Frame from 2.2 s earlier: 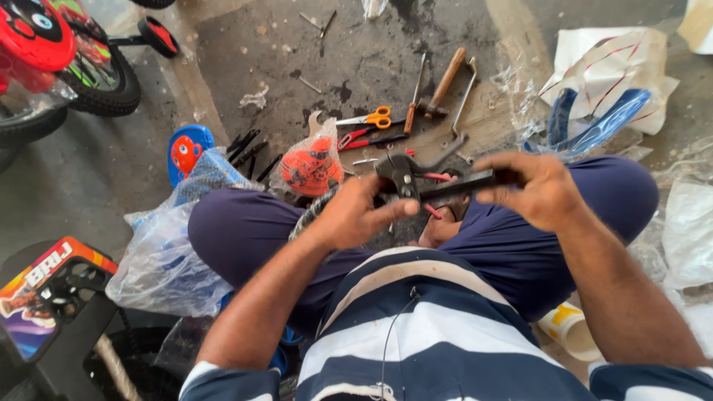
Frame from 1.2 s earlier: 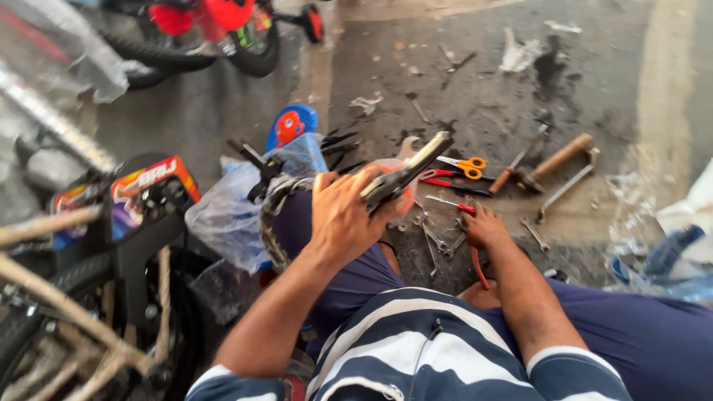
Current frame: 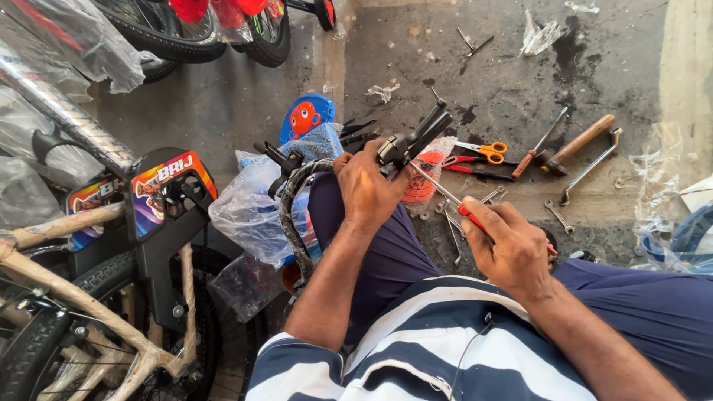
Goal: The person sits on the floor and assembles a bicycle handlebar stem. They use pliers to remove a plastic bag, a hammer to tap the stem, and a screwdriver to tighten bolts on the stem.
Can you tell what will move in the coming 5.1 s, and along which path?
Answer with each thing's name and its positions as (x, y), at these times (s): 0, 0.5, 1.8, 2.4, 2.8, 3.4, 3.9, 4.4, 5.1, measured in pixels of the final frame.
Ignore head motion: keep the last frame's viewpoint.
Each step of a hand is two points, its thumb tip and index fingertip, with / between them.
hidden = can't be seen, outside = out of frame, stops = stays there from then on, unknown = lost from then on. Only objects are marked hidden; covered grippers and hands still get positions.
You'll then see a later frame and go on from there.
black bicycle handlebar with brake levers: (329, 167) (327, 168) (332, 167) (327, 165) (325, 166) (328, 171) (327, 172) (329, 172) (351, 172)
red-handled screwdriver: (457, 204) (428, 191) (425, 180) (425, 193) (416, 201) (424, 215) (434, 228) (460, 227) (442, 191)
left hand: (410, 164)/(390, 141) (412, 166)/(391, 149) (409, 170)/(397, 151) (410, 167)/(398, 151) (413, 170)/(398, 153) (412, 173)/(400, 157) (412, 177)/(401, 161) (422, 176)/(398, 160) (355, 262)/(342, 261)
right hand: (465, 223)/(468, 198) (473, 225)/(459, 197) (461, 219)/(458, 202) (464, 217)/(456, 198) (461, 219)/(453, 201) (463, 226)/(461, 205) (460, 230)/(458, 206) (464, 215)/(472, 199) (449, 174)/(453, 166)

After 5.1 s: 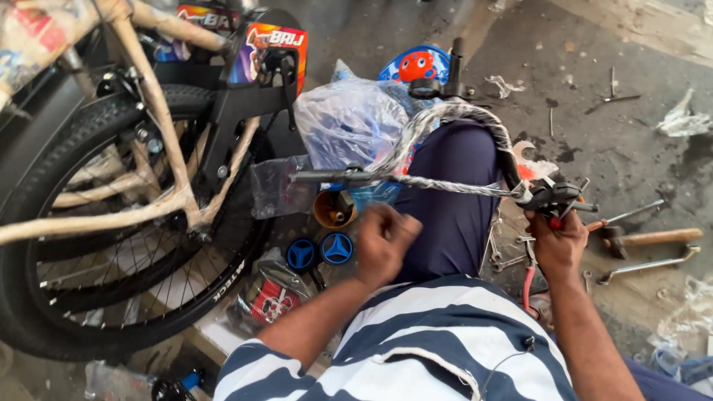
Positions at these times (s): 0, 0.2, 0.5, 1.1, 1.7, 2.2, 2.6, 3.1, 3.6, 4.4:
black bicycle handlebar with brake levers: (446, 150) (445, 149) (470, 137) (470, 146) (451, 152) (448, 154) (466, 149) (458, 159) (455, 161) (465, 149)
red-handled screwdriver: (559, 217) (557, 216) (540, 225) (559, 219) (552, 187) (517, 158) (518, 156) (526, 166) (519, 169) (513, 167)
left hand: (419, 223)/(404, 215) (371, 190)/(358, 156) (449, 143)/(436, 108) (486, 173)/(471, 142) (470, 183)/(451, 155) (462, 182)/(450, 153) (474, 200)/(472, 159) (454, 176)/(466, 136) (466, 181)/(453, 137) (483, 189)/(485, 123)
right hand: (531, 211)/(538, 207) (527, 216)/(535, 211) (515, 221)/(520, 216) (539, 227)/(558, 221) (522, 197)/(545, 187) (496, 188)/(517, 148) (497, 182)/(522, 154) (512, 193)/(530, 157) (504, 192)/(529, 158) (500, 194)/(526, 161)

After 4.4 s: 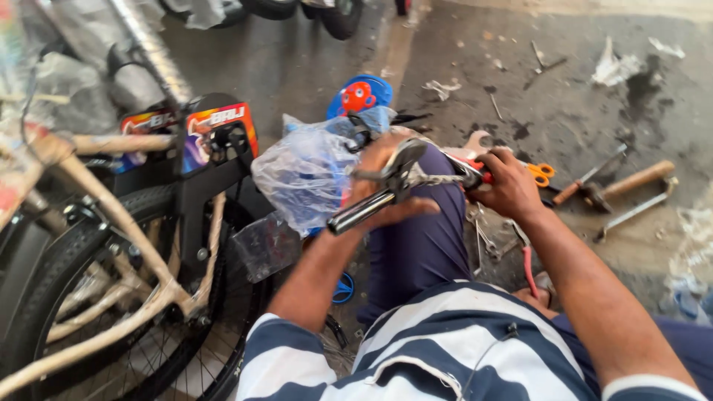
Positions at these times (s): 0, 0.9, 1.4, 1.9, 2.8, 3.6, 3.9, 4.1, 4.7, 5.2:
black bicycle handlebar with brake levers: (412, 169) (407, 177) (410, 174) (412, 176) (412, 176) (412, 175) (417, 176) (420, 176) (418, 176) (423, 140)
red-handled screwdriver: (468, 163) (505, 181) (482, 237) (489, 233) (494, 242) (490, 239) (495, 245) (491, 237) (497, 250) (540, 254)
left hand: (436, 208)/(410, 150) (435, 205)/(400, 174) (441, 189)/(408, 182) (437, 191)/(401, 182) (441, 190)/(405, 184) (440, 191)/(407, 178) (444, 195)/(413, 184) (445, 197)/(416, 185) (444, 196)/(414, 178) (408, 127)/(381, 126)
right hand: (467, 192)/(477, 153) (495, 198)/(505, 179) (501, 263)/(490, 232) (512, 263)/(491, 237) (505, 253)/(495, 234) (507, 259)/(496, 238) (508, 258)/(504, 230) (502, 260)/(496, 237) (501, 260)/(500, 231) (539, 266)/(542, 255)

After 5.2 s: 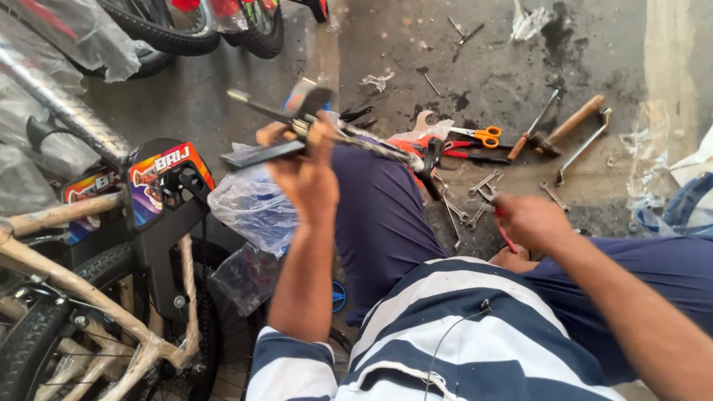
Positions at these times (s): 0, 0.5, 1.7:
black bicycle handlebar with brake levers: (340, 134) (418, 120) (504, 163)
red-handled screwdriver: (496, 207) (488, 185) (488, 185)
left hand: (321, 126)/(297, 132) (326, 79)/(319, 79) (434, 158)/(441, 143)
right hand: (500, 219)/(500, 207) (538, 169)/(562, 151) (564, 192)/(593, 153)

